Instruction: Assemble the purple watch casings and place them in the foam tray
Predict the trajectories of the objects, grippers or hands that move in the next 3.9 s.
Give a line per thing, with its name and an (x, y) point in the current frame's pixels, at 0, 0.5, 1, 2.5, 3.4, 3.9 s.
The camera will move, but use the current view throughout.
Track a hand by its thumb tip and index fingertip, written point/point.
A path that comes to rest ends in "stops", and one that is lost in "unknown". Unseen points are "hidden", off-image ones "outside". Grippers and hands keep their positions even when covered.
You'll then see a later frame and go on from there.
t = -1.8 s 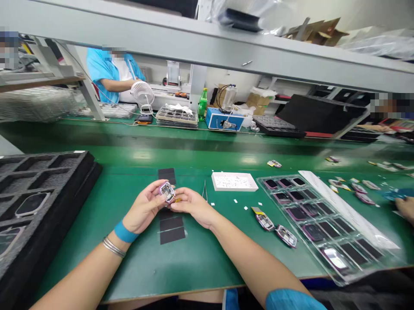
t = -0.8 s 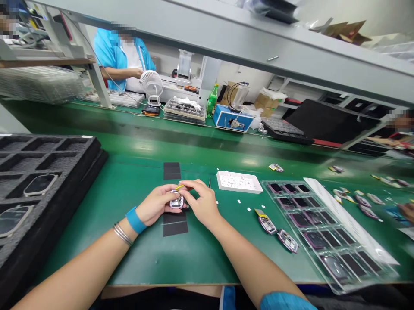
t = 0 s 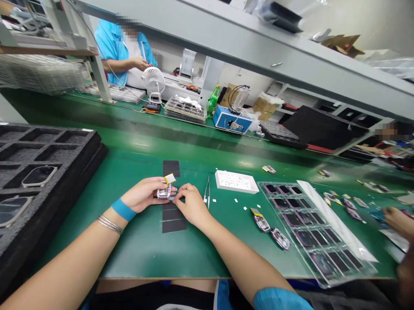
purple watch casing with battery: (164, 192) (166, 193) (171, 196) (176, 194) (176, 189) (165, 185)
left hand: (171, 185)/(173, 182) (173, 186)/(174, 184) (181, 192)/(179, 190) (183, 198)/(184, 188) (181, 189)/(182, 179) (171, 186)/(171, 172)
right hand: (175, 199)/(174, 202) (185, 191)/(185, 194) (176, 198)/(181, 192) (182, 186)/(181, 188) (179, 193)/(179, 181) (177, 193)/(182, 174)

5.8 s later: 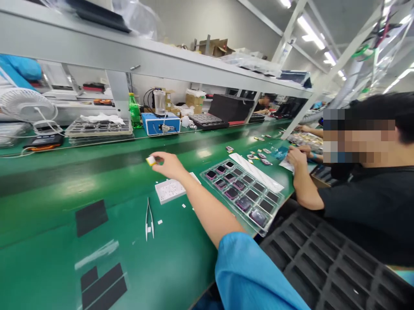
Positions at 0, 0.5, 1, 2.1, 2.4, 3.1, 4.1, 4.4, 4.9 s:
purple watch casing with battery: (154, 160) (101, 242) (77, 258) (45, 277) (32, 276) (58, 271) (41, 286) (65, 284) (38, 284)
right hand: (154, 167)/(150, 159) (106, 243)/(98, 226) (90, 253)/(97, 246) (84, 265)/(85, 265) (154, 193)/(152, 196) (96, 247)/(96, 250) (84, 264)/(88, 254) (94, 249)/(89, 252) (96, 248)/(93, 249)

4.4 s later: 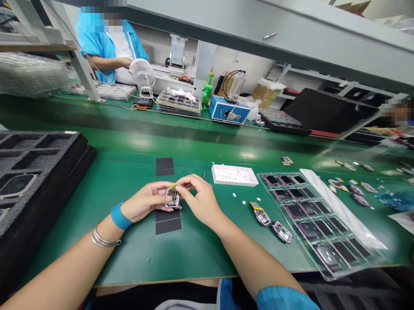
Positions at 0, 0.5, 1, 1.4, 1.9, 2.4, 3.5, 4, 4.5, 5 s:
purple watch casing with battery: (172, 198) (157, 188) (151, 194) (151, 193) (161, 194) (161, 196) (168, 194) (166, 189) (169, 192) (171, 196)
left hand: (175, 198)/(179, 189) (162, 184)/(162, 181) (160, 188)/(159, 184) (159, 187)/(159, 183) (171, 188)/(169, 187) (174, 190)/(170, 188) (175, 198)/(175, 188) (167, 190)/(171, 180) (173, 193)/(177, 182) (176, 197)/(181, 193)
right hand: (178, 187)/(176, 188) (172, 188)/(170, 187) (163, 200)/(163, 202) (165, 203)/(163, 205) (167, 196)/(172, 195) (167, 199)/(170, 191) (175, 185)/(174, 187) (169, 194)/(164, 197) (167, 199)/(171, 175) (163, 205)/(164, 185)

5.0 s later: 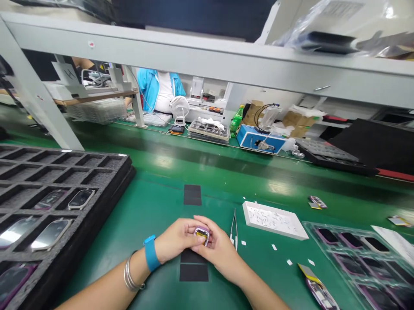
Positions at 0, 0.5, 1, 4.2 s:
purple watch casing with battery: (201, 236) (201, 234) (151, 201) (95, 178)
purple watch casing with battery: (316, 202) (316, 202) (316, 202) (199, 231)
left hand: (209, 241)/(212, 235) (210, 241)/(213, 235) (147, 218)/(154, 193) (203, 235)/(210, 210)
right hand: (192, 246)/(193, 219) (195, 241)/(192, 217) (202, 233)/(208, 205) unknown

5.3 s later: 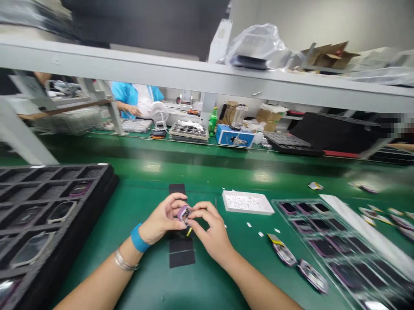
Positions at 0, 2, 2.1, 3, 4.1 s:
purple watch casing with battery: (185, 214) (184, 211) (184, 212) (188, 215) (188, 224)
left hand: (188, 227)/(187, 198) (182, 223)/(183, 199) (182, 224)/(183, 200) (191, 222)/(186, 202) (194, 219)/(195, 215)

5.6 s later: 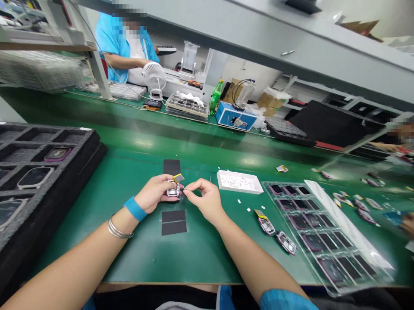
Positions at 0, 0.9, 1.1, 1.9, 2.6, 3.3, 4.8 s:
purple watch casing with battery: (173, 189) (177, 193) (177, 192) (177, 192) (179, 188) (166, 173) hidden
purple watch casing with battery: (281, 169) (281, 169) (281, 169) (281, 169) (281, 169) (281, 169) (267, 162)
left hand: (179, 184)/(179, 181) (183, 188)/(182, 187) (182, 188)/(182, 185) (184, 189)/(184, 185) (186, 190)/(186, 180) (173, 175)/(171, 161) unknown
right hand: (185, 191)/(189, 192) (181, 194)/(182, 195) (181, 192)/(184, 185) (183, 187)/(179, 188) (181, 193)/(182, 174) (191, 181)/(193, 171) (265, 158)/(272, 161)

